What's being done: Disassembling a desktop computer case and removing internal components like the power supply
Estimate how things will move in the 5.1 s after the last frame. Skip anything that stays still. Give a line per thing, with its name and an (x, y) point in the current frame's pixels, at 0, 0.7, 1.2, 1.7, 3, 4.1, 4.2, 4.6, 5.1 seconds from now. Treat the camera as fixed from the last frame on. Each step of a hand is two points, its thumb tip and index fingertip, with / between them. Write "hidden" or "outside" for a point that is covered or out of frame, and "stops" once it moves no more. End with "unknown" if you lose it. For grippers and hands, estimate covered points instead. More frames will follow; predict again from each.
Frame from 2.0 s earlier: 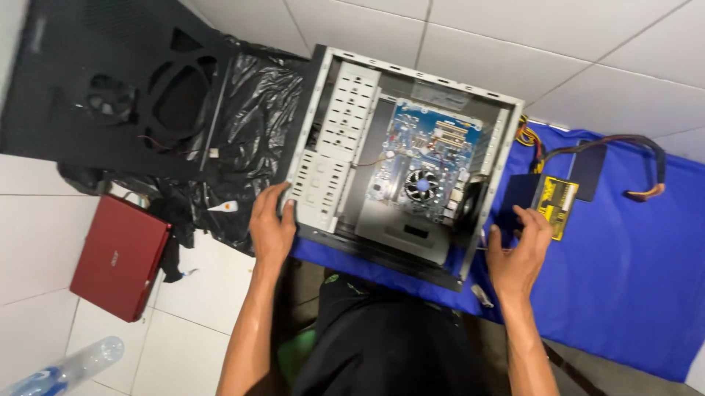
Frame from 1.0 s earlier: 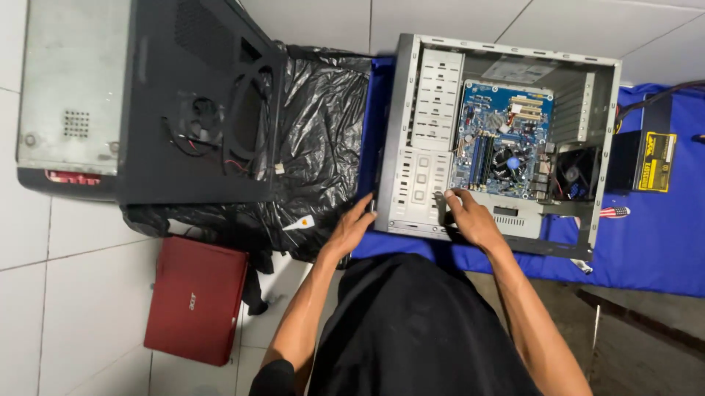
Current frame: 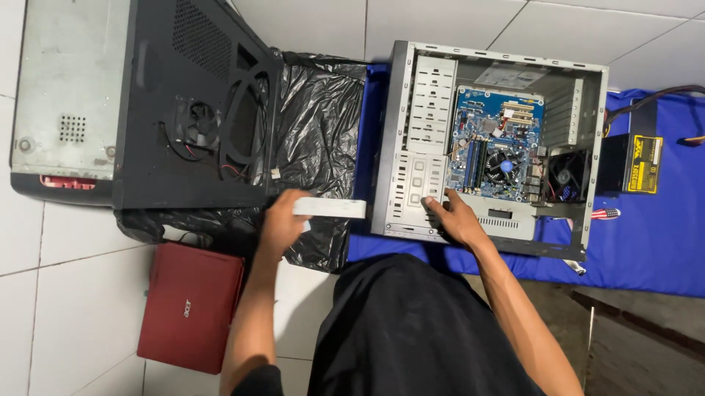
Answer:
silver optical drive: (329, 208) (475, 204) outside (634, 251) (635, 236) stops
red and white handled screwdriver: (603, 215) (603, 215) (603, 215) (603, 215) (596, 208) (670, 208) (669, 207) (653, 207) (657, 201)
left hand: (310, 216)/(309, 197) (429, 227)/(419, 199) (577, 242)/(580, 220) (564, 234)/(560, 216) (583, 219)/(584, 206) (621, 208)/(587, 185) (620, 208)/(586, 185) (610, 208)/(578, 184) (614, 208)/(583, 185)
right hand: (431, 198)/(441, 194) (501, 220)/(510, 202) outside (660, 258)/(644, 267) (606, 214)/(599, 203) (672, 212)/(668, 202) (671, 210)/(667, 201) (668, 198)/(656, 203) (661, 202)/(660, 195)

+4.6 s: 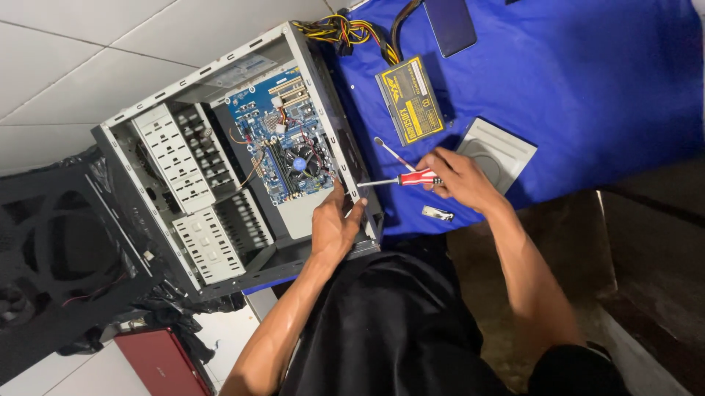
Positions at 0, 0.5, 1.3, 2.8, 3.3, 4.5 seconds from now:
red and white handled screwdriver: (410, 179) (406, 174) (403, 173) (407, 175) (408, 175) (389, 209)
left hand: (362, 204)/(336, 182) (363, 203)/(339, 182) (362, 203)/(341, 183) (362, 202)/(342, 183) (362, 202)/(350, 190) (364, 203)/(353, 193)
right hand: (427, 158)/(420, 168) (412, 173)/(415, 160) (409, 168)/(410, 157) (419, 157)/(420, 159) (418, 175)/(419, 160) (361, 182)/(359, 175)

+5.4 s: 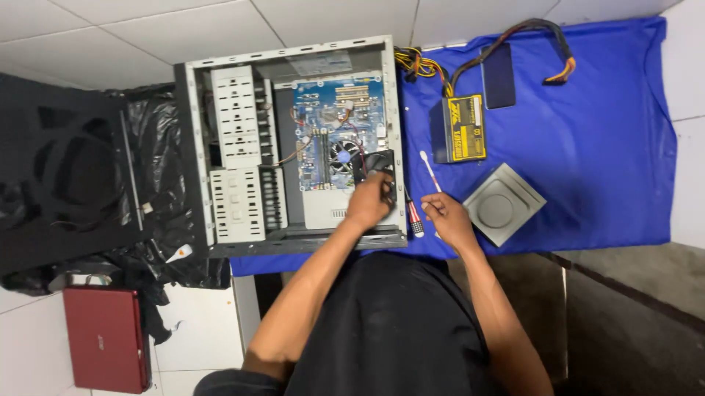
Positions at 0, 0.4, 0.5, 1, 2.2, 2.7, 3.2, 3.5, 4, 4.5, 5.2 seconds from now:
red and white handled screwdriver: (414, 217) (414, 217) (414, 217) hidden hidden hidden (403, 208) (367, 197) (374, 195) (371, 195) (366, 170)
black case fan: (380, 168) (362, 164) (348, 153) (543, 217) (506, 151) (490, 160) stops
left hand: (385, 202)/(390, 182) (369, 189)/(361, 171) (358, 188)/(350, 164) (453, 209)/(468, 171) (297, 224)/(297, 207) (304, 188)/(294, 180) (314, 190)/(312, 180) (313, 193)/(299, 175) stops
right hand: (425, 207)/(423, 201) (423, 215)/(419, 206) (423, 217)/(423, 203) (559, 235)/(536, 167) (488, 167)/(516, 160) (424, 228)/(425, 205) (386, 219)/(396, 209) (349, 207)/(364, 200) (360, 206)/(371, 197) (355, 207)/(362, 198) (342, 181)/(349, 174)

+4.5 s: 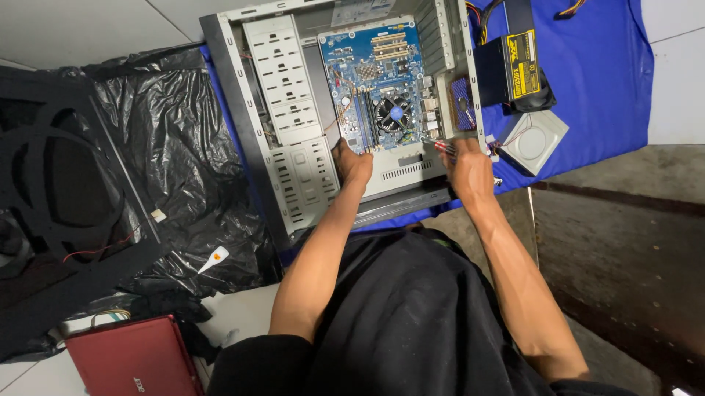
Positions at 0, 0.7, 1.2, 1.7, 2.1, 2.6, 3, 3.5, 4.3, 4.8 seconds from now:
red and white handled screwdriver: (442, 146) (434, 121) (434, 122) (435, 124) (428, 123) hidden hidden hidden (369, 12) (372, 14)
right hand: (442, 159)/(451, 148) (428, 134)/(427, 127) (435, 140)/(430, 133) (436, 142)/(430, 136) (429, 140)/(424, 133) (428, 141)/(435, 127) (440, 138)/(437, 127) (439, 133)/(440, 119) (366, 18)/outside (368, 24)/(379, 6)

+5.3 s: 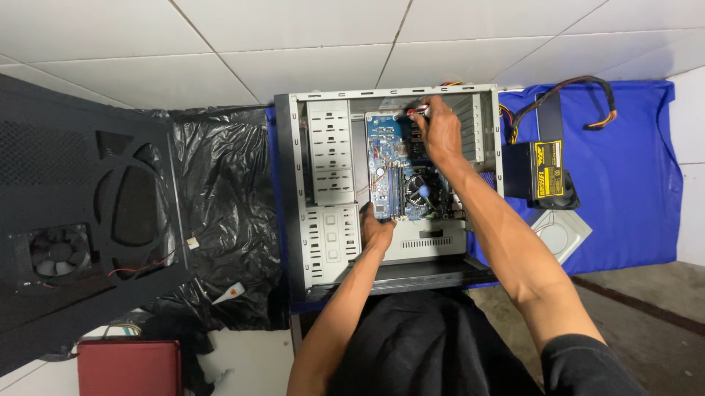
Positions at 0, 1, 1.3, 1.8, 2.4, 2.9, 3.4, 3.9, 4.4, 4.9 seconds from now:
red and white handled screwdriver: (416, 111) (408, 109) (404, 109) (399, 107) hidden hidden (393, 114) (385, 118) (381, 114) (410, 187)
right hand: (411, 118)/(423, 106) (412, 115)/(409, 103) (413, 108)/(410, 107) (407, 113)/(406, 107) (412, 118)/(404, 112) (411, 125)/(412, 118) (397, 126)/(397, 114) (391, 127)/(389, 116) (383, 125)/(384, 121) (420, 187)/(428, 182)

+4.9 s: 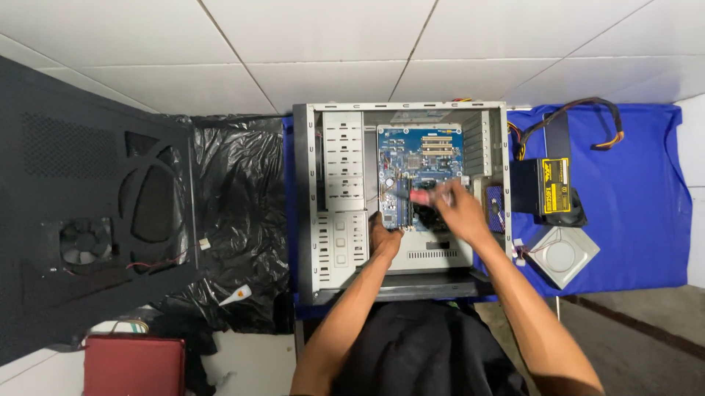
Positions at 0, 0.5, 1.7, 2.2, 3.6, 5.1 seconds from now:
red and white handled screwdriver: (419, 197) (538, 256) hidden (503, 252) stops
left hand: (399, 229)/(381, 212) (404, 232)/(394, 213) (399, 230)/(386, 216) (390, 230)/(374, 213) (405, 221)/(384, 208) (408, 191)/(383, 189)
right hand: (428, 197)/(436, 193) (541, 271)/(546, 266) (411, 166)/(404, 154) (383, 156)/(383, 150) (456, 265)/(450, 255) (464, 269)/(456, 261)

